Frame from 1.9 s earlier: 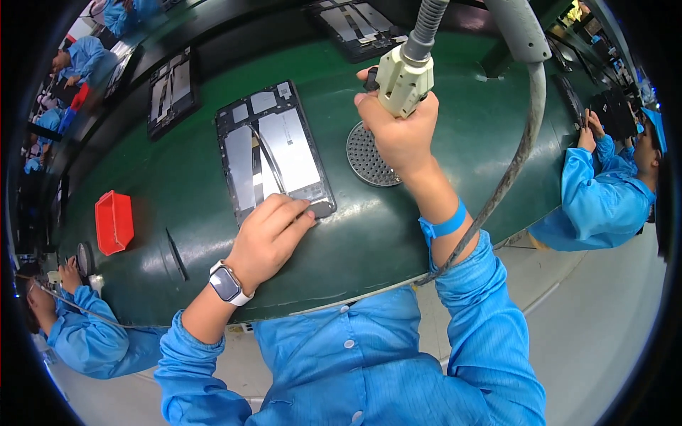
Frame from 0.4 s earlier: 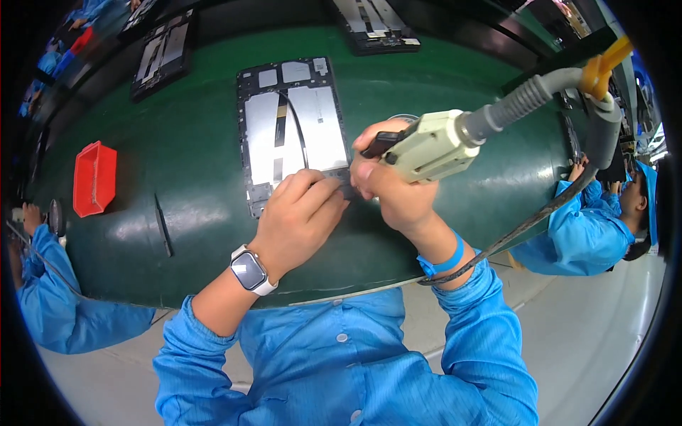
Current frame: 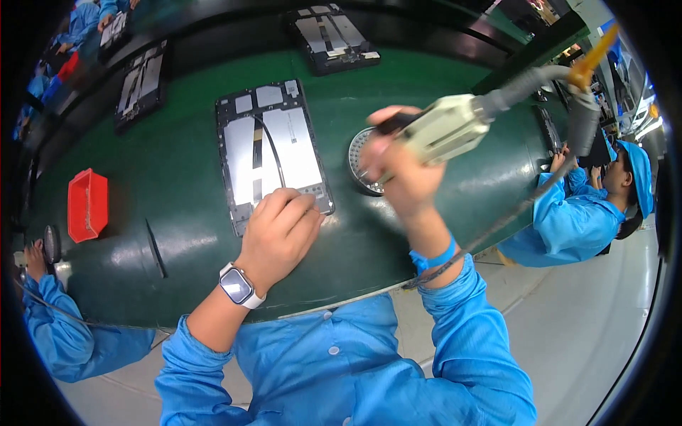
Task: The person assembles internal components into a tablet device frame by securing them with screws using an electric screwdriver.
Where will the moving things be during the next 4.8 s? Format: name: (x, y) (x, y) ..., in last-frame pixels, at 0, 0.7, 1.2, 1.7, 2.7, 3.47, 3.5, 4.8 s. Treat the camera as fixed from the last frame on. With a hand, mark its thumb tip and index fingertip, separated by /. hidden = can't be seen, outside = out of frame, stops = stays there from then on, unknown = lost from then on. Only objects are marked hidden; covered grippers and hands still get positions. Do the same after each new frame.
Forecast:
cream electric screwdriver: (442, 130) (446, 107) (448, 117) (381, 156) (391, 145) (385, 147) (386, 146) (391, 136)
open black tablet frame: (273, 154) (273, 154) (273, 154) (273, 154) (273, 154) (273, 154) (273, 154) (243, 135)
left hand: (317, 220)/(316, 213) (313, 222)/(316, 209) (294, 226)/(292, 211) (296, 226)/(293, 212) (291, 235)/(298, 219) (308, 243)/(308, 228) (309, 243)/(308, 229) (189, 169)/(187, 153)
right hand: (381, 145)/(380, 118) (408, 108)/(410, 97) (385, 128)/(383, 105) (319, 181)/(312, 150) (326, 167)/(333, 140) (324, 166)/(326, 138) (324, 166)/(326, 138) (341, 147)/(346, 123)

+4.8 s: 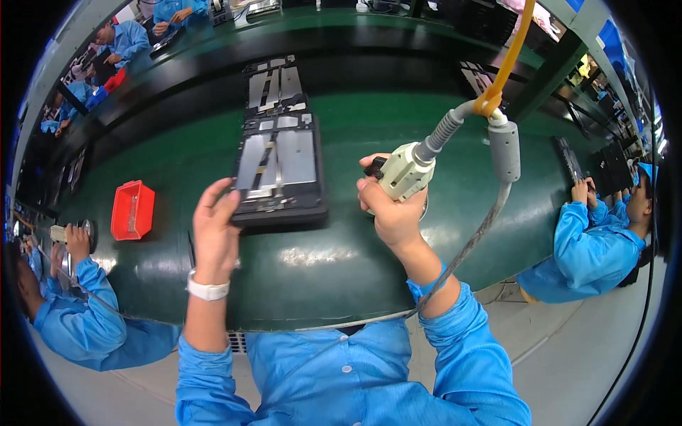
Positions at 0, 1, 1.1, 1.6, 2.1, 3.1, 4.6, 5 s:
cream electric screwdriver: (405, 173) (443, 148) (433, 147) (430, 141) (433, 142) (411, 183) (412, 195) (412, 190)
open black tablet frame: (279, 168) (192, 109) stops
open black tablet frame: (275, 85) (262, 94) (265, 95) (304, 177) (304, 181) stops
left hand: (230, 193)/(229, 179) (256, 103)/(236, 101) (259, 99)/(253, 100) (275, 191)/(279, 182) (306, 246)/(302, 226) (336, 242)/(336, 232) (342, 243)/(342, 238) (342, 241)/(342, 238)
right hand: (362, 182)/(366, 162) (399, 153)/(405, 137) (401, 154)/(407, 139) (396, 156)/(394, 144) (399, 153)/(400, 145) (358, 200)/(358, 176) (353, 214)/(353, 189) (354, 211)/(354, 187)

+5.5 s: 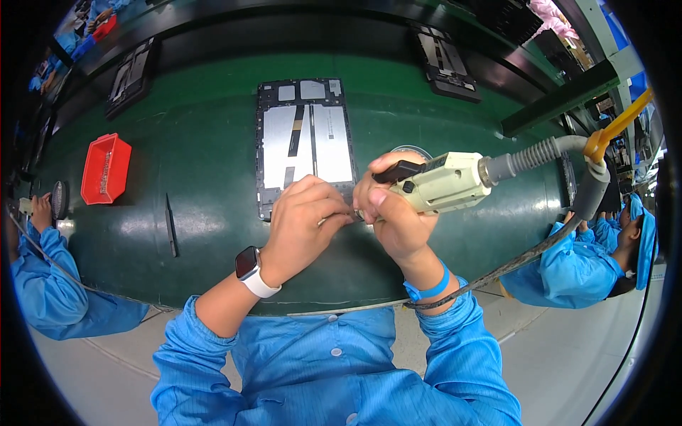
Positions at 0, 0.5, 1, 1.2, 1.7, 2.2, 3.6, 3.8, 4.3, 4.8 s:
cream electric screwdriver: (442, 183) (440, 183) (439, 183) (436, 186) (443, 182) (458, 168) (481, 135) (478, 135) (481, 134) (451, 138)
left hand: (346, 220)/(344, 214) (347, 219)/(343, 213) (347, 221)/(342, 216) (345, 220)/(340, 216) (345, 227)/(348, 208) (339, 219)/(342, 207) (337, 217)/(341, 206) (337, 218)/(341, 207) (338, 219)/(342, 207) (316, 218)/(320, 203)
right hand: (373, 195)/(376, 167) (366, 196)/(372, 167) (367, 198)/(370, 169) (365, 200)/(368, 171) (374, 191)/(378, 165) (401, 172)/(399, 145) (440, 129)/(442, 117) (440, 129)/(442, 120) (440, 129)/(445, 118) (425, 136)/(431, 124)

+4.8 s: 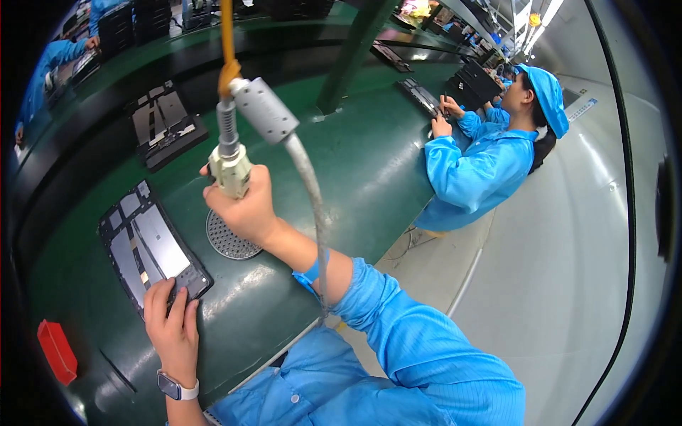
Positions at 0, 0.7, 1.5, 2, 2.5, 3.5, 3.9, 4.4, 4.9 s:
cream electric screwdriver: (230, 170) (218, 182) (189, 239) (193, 243) (221, 201) (180, 237) (168, 240) (178, 242) (170, 249)
open black tablet frame: (152, 248) (152, 248) (152, 248) (152, 248) (152, 248) (129, 256) (55, 230) (46, 220) (33, 261)
open black tablet frame: (165, 126) (165, 126) (165, 126) (165, 126) (165, 126) (165, 126) (165, 126) (165, 126) (97, 164)
left hand: (188, 307)/(180, 294) (188, 316)/(181, 301) (194, 318)/(196, 299) (196, 314)/(190, 297) (194, 307)/(184, 297) (132, 313)/(119, 294) (45, 281)/(50, 270) (48, 241)/(42, 232) (72, 212)/(71, 201)
right hand: (206, 188)/(206, 173) (200, 202)/(200, 181) (168, 275)/(153, 254) (168, 280)/(155, 262) (183, 237)/(177, 212) (163, 257)/(159, 240) (175, 258)/(173, 247) (174, 261)/(172, 245) (171, 267)/(165, 244)

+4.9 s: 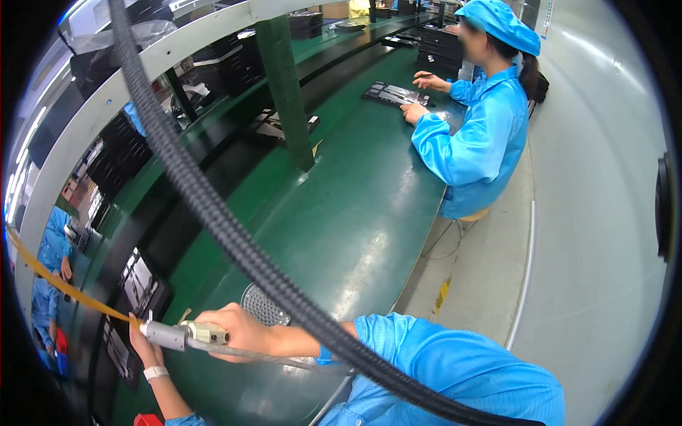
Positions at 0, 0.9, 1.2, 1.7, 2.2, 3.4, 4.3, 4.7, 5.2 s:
cream electric screwdriver: (205, 334) (209, 330) (219, 302) (217, 303) (221, 290) (250, 251) (209, 328) stops
open black tablet frame: (142, 285) (200, 352) (203, 336) stops
small black plastic module: hidden hidden (217, 352) (222, 351) (229, 352) (233, 348) stops
left hand: (139, 319)/(136, 310) (235, 385)/(203, 372) (236, 377)/(211, 369) (237, 355)/(228, 350) (250, 361)/(240, 359) stops
right hand: (210, 346)/(199, 333) (207, 338)/(196, 326) (212, 326)/(201, 314) (209, 326)/(200, 312) (212, 315)/(203, 302) (238, 276)/(233, 268) (209, 352)/(193, 336) (210, 356)/(194, 341) (210, 358)/(195, 342)

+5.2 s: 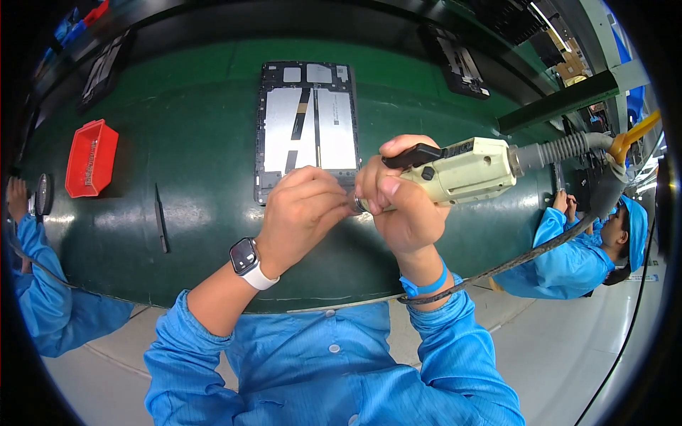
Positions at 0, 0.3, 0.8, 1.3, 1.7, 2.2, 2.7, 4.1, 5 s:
cream electric screwdriver: (461, 173) (470, 172) (458, 142) (453, 154) (413, 160) (385, 157) (453, 145) (478, 153) (405, 154)
left hand: (346, 210)/(343, 204) (347, 213)/(346, 193) (343, 211)/(345, 195) (340, 211)/(344, 195) (331, 208)/(338, 192) (335, 204)/(340, 190) (336, 206)/(342, 193) (329, 211)/(326, 180) (332, 211)/(334, 186)
right hand: (391, 180)/(386, 142) (401, 175)/(401, 139) (402, 143)/(400, 118) (395, 160)/(394, 135) (363, 164)/(374, 140) (349, 168)/(360, 138) (401, 150)/(405, 120) (412, 152)/(411, 124) (347, 166)/(350, 141)

